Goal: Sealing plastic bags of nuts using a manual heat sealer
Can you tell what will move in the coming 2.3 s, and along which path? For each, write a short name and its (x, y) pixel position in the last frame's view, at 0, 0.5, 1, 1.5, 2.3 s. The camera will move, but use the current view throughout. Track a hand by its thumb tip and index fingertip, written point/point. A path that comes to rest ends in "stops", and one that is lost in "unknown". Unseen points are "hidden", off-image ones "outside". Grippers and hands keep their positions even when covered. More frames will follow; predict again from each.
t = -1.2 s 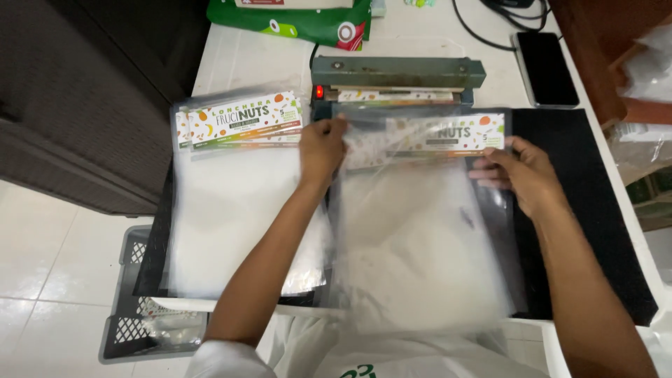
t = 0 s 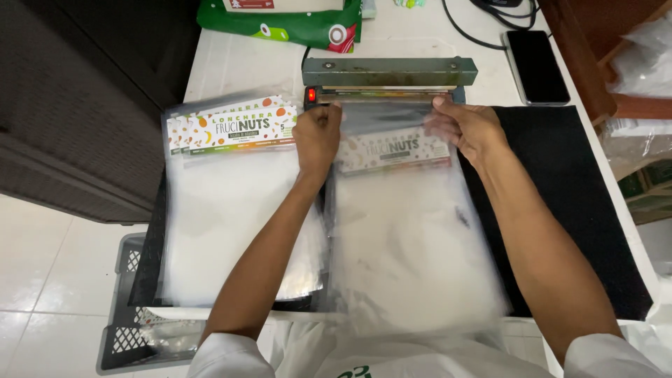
clear plastic bag with FruciNuts label: (397, 194) (399, 198) (399, 199) (400, 201) (248, 193)
clear plastic bag with FruciNuts label: (410, 226) (410, 226) (423, 216) (442, 211) (414, 195)
left hand: (335, 110)/(338, 121) (338, 107)/(342, 119) (339, 106)/(345, 117) (341, 110)/(347, 123) (253, 141)/(234, 129)
right hand: (434, 99)/(435, 109) (465, 137)/(451, 114) (462, 165)/(471, 147) (477, 148)/(483, 144) (445, 121)/(449, 114)

